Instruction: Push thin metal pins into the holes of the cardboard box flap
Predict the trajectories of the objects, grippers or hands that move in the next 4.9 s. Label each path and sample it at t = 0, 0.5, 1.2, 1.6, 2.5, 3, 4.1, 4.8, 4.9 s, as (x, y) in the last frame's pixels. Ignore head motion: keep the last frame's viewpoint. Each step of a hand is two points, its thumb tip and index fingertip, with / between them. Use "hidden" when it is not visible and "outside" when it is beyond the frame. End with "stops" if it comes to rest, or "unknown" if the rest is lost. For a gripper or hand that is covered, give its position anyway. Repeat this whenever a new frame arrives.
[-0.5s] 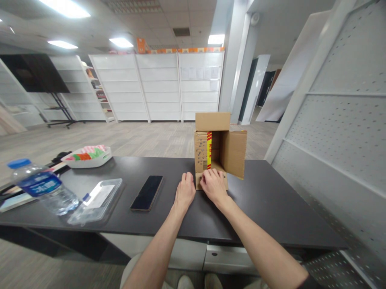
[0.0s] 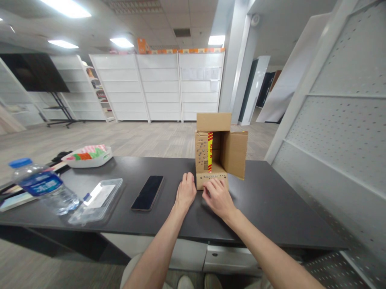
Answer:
right hand: (206, 188)/(203, 189) (206, 200)/(202, 201) (205, 201)/(201, 202) (204, 202)/(202, 203) (203, 200)/(201, 200) (204, 188)/(201, 186) (204, 183)/(201, 176) stops

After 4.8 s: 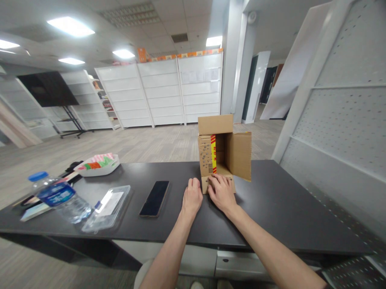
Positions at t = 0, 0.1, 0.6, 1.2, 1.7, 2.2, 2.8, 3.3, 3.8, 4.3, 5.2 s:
thin metal pin: hidden hidden hidden hidden hidden hidden hidden hidden (212, 182) (213, 184) (215, 199)
right hand: (211, 185)/(207, 179) (211, 185)/(207, 178) (210, 187)/(205, 183) (213, 185)/(210, 182) (214, 183)/(211, 182) (213, 182)/(212, 182) (212, 182)/(212, 184) (212, 183)/(210, 183) (213, 184)/(210, 183) (215, 183)/(212, 182) (219, 195)/(217, 197)

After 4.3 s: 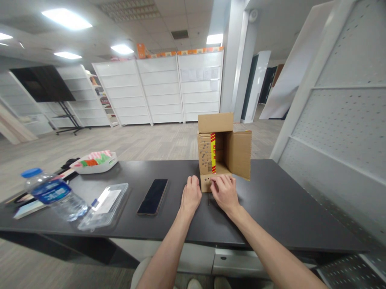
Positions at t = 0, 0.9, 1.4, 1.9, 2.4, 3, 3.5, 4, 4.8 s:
thin metal pin: (212, 182) (214, 197) (212, 198) (211, 199) (210, 198) (209, 198) (209, 198) hidden hidden
right hand: (214, 182)/(211, 181) (218, 194)/(216, 196) (216, 198)/(214, 200) (214, 201)/(213, 204) (212, 202)/(211, 205) (211, 204)/(210, 206) stops

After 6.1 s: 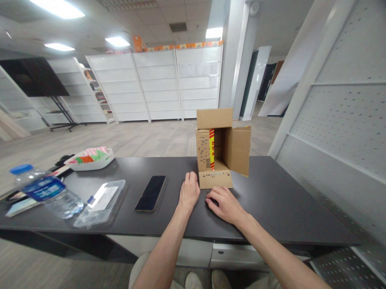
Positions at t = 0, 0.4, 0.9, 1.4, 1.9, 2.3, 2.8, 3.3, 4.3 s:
right hand: (208, 200)/(207, 201) (208, 199)/(207, 201) (208, 199)/(207, 201) (208, 199)/(207, 201) (208, 197)/(208, 199) (209, 194)/(208, 195) (212, 177)/(210, 176) stops

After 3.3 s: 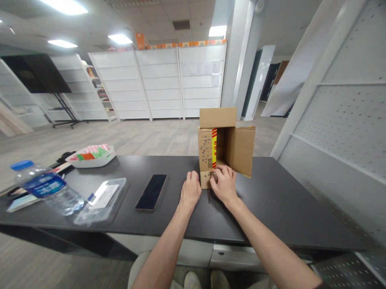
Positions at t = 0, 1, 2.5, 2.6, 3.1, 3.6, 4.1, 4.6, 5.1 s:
thin metal pin: hidden hidden hidden hidden (213, 176) (214, 181) (216, 194) (215, 196) (213, 196)
right hand: (214, 176)/(211, 173) (213, 177)/(211, 175) (213, 177)/(212, 176) (213, 177)/(211, 176) (214, 177)/(213, 176) (217, 180)/(216, 180) (220, 189)/(219, 190) (218, 192)/(218, 193) (217, 197)/(215, 199)

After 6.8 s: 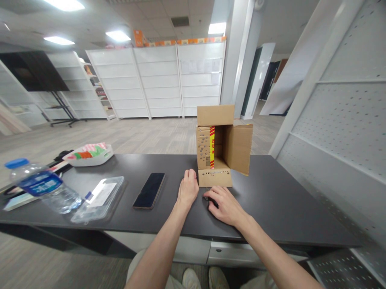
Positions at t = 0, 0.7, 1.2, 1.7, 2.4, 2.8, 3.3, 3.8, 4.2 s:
right hand: (212, 202)/(204, 199) (211, 200)/(204, 200) (210, 199)/(205, 197) (215, 190)/(211, 189) (213, 176)/(210, 172) stops

